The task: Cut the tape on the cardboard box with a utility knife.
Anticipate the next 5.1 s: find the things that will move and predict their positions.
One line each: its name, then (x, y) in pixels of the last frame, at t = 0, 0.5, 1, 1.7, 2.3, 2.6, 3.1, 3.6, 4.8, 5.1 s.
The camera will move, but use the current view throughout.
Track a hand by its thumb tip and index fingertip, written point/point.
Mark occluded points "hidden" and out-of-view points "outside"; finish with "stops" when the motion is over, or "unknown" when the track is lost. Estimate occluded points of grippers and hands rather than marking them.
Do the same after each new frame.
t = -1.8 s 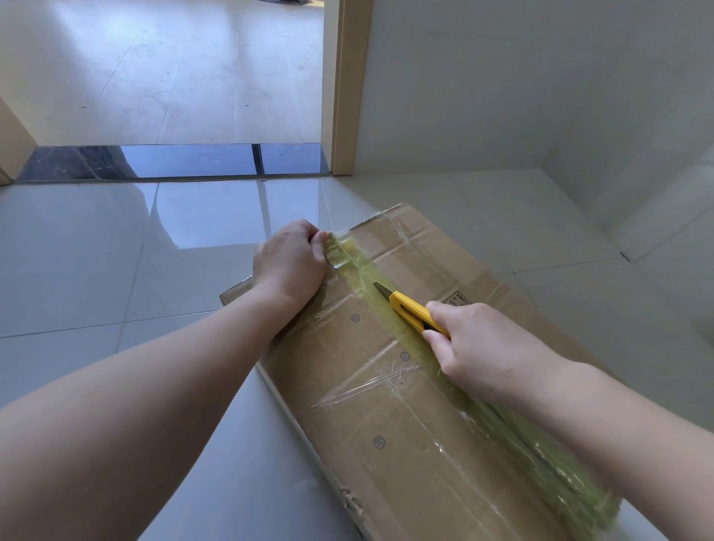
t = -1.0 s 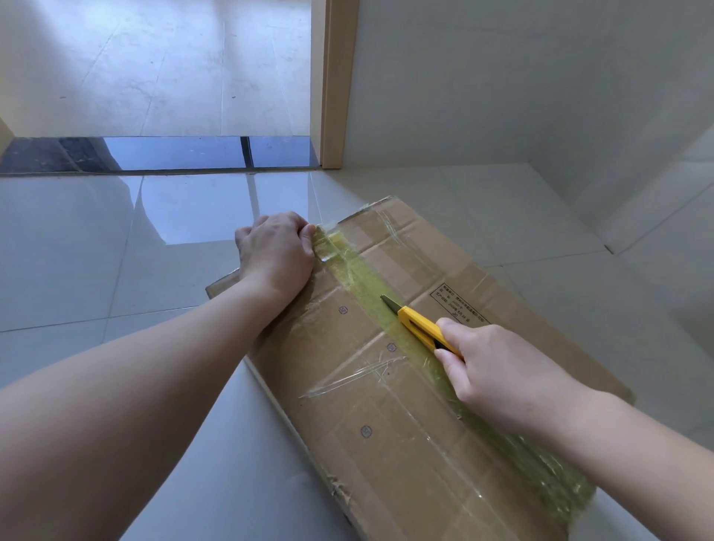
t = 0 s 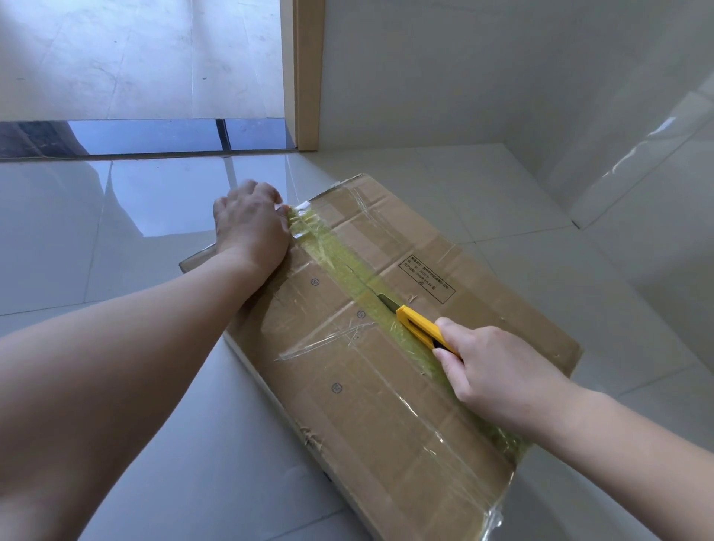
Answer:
yellow utility knife: (423, 326) (425, 327) (440, 342) (488, 387) (488, 387) (489, 388) (492, 391) (532, 427) (602, 497) (644, 527)
worn cardboard box with yellow and clear tape: (385, 318) (380, 314) (378, 311) (378, 306) (374, 306) (372, 305) (369, 303) (368, 299) (350, 292) (349, 291)
left hand: (282, 201)/(277, 195) (345, 274)/(369, 279) (347, 280)/(365, 286) (349, 281)/(367, 287) (401, 341)/(429, 337) (398, 342)/(427, 341) (406, 344)/(428, 344) (403, 342)/(424, 343) (462, 400)/(485, 400) (465, 400)/(486, 403)
right hand: (430, 346)/(440, 345) (434, 347)/(441, 342) (451, 364)/(465, 365) (502, 412)/(509, 409) (501, 416)/(505, 409) (502, 417)/(510, 412) (506, 417)/(515, 414) (552, 458)/(547, 438) (629, 537)/(616, 509) outside/(645, 513)

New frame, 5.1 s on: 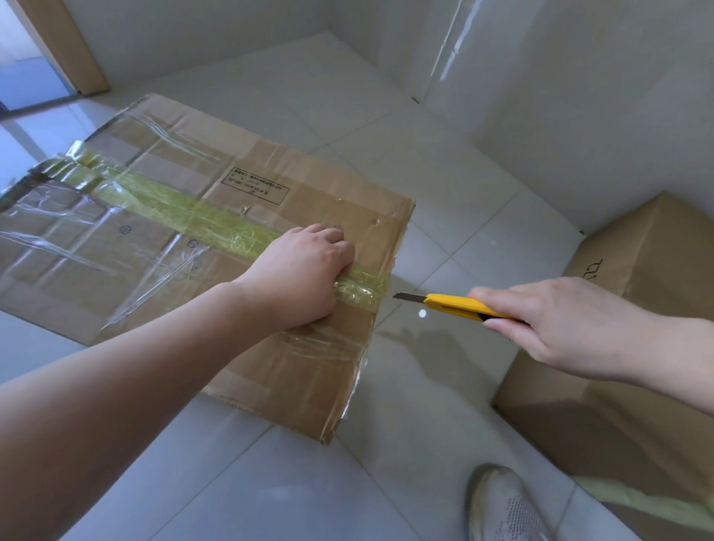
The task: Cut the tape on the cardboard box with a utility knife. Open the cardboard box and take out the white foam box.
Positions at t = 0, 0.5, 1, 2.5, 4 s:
yellow utility knife: (460, 307) (484, 284) (473, 271) (504, 235) hidden
worn cardboard box with yellow and clear tape: (212, 234) (210, 255) (210, 255) (210, 255) (239, 264)
left hand: (318, 279)/(339, 273) (332, 237)/(353, 237) (459, 258)/(449, 254) (476, 226)/(469, 214) (234, 254)/(263, 229)
right hand: (484, 319)/(461, 298) (500, 290)/(520, 295) (501, 290)/(455, 233) (517, 240)/(513, 239) (267, 228)/(259, 198)

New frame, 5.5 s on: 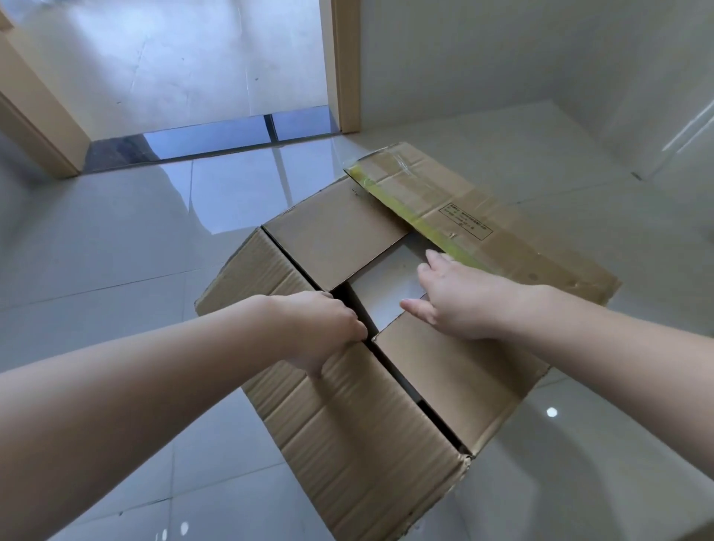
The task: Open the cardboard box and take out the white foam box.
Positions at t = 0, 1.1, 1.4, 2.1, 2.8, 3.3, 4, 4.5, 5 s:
worn cardboard box with yellow and clear tape: (385, 312) (399, 287) (402, 286) (428, 299) (411, 325) (411, 325) (401, 291) (402, 304) (402, 304)
white foam box: (388, 284) (388, 284) (388, 284) (388, 284) (388, 284) (388, 284) (388, 284) (388, 284) (426, 283)
left hand: (323, 372)/(357, 337) (458, 302)/(459, 272) (467, 307)/(463, 277) (663, 440)/(713, 387) (477, 327)/(478, 284) (408, 287)/(416, 242) (299, 220)/(285, 179) (366, 257)/(342, 227) (399, 279)/(338, 282)
right hand: (403, 300)/(423, 268) (514, 228)/(532, 218) (487, 222)/(495, 188) (607, 325)/(614, 301) (496, 300)/(499, 265) (429, 260)/(437, 228) (366, 225)/(372, 190) (419, 238)/(436, 208) (458, 256)/(482, 230)

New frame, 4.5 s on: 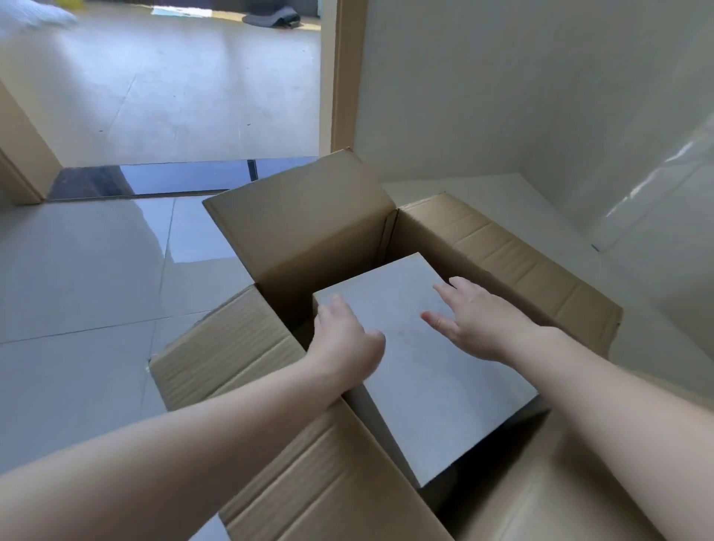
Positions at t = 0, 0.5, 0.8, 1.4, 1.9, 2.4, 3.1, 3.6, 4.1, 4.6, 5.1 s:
white foam box: (418, 359) (421, 357) (421, 357) (430, 343) outside hidden hidden hidden outside (488, 117) (440, 185)
left hand: (369, 330)/(343, 294) (398, 350)/(333, 348) (403, 350)/(344, 351) (412, 329)/(373, 322) outside unknown
right hand: (423, 313)/(436, 281) (456, 330)/(475, 302) (451, 324)/(463, 302) (455, 299)/(475, 305) outside unknown

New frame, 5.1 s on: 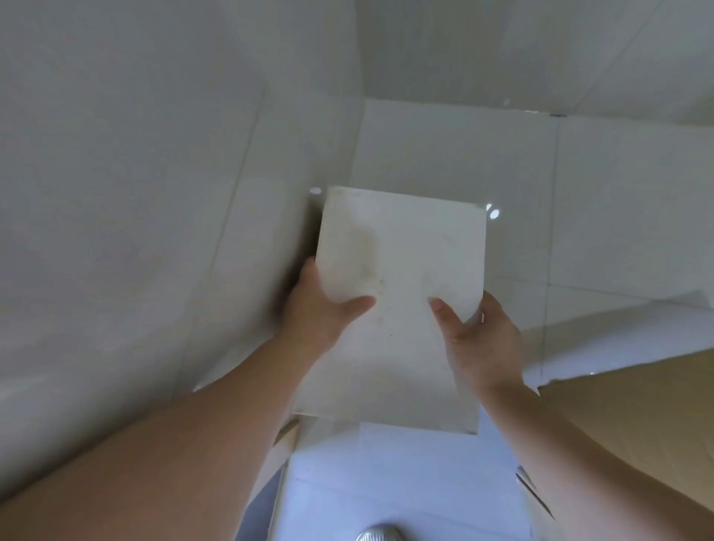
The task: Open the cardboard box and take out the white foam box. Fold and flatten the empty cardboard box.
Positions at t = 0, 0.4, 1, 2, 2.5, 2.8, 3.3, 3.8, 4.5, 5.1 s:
worn cardboard box with yellow and clear tape: (641, 435) (641, 435) (641, 435) (641, 435) (641, 435) (626, 498) outside outside outside outside
white foam box: (396, 303) (381, 306) (342, 269) stops
left hand: (375, 303)/(329, 268) (357, 301)/(308, 273) (575, 417)/(521, 357) outside outside outside outside unknown
right hand: (438, 298)/(459, 302) (418, 306)/(447, 315) outside outside outside outside outside outside outside outside

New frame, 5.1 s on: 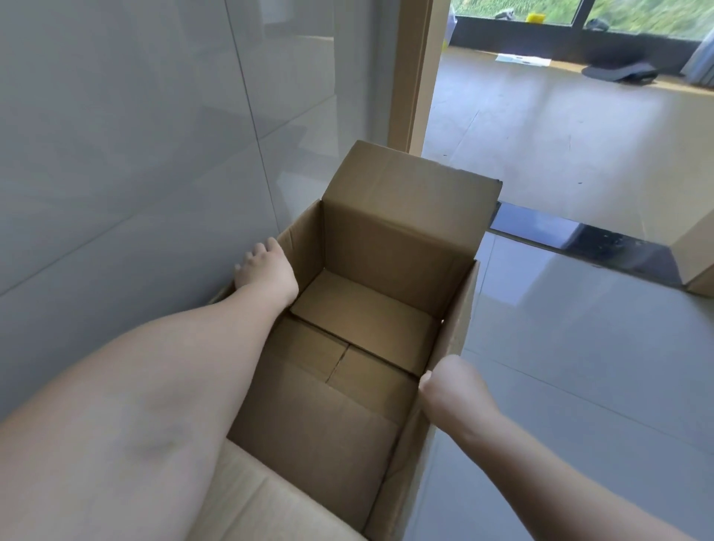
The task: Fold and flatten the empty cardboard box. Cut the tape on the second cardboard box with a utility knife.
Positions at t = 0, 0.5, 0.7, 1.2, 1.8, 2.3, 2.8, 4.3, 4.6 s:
worn cardboard box with yellow and clear tape: (340, 363) (390, 298) (390, 298) hidden hidden hidden hidden hidden hidden
left hand: (278, 281)/(266, 244) (536, 252)/(540, 232) outside unknown
right hand: (442, 382)/(439, 394) (643, 344)/(690, 396) outside unknown

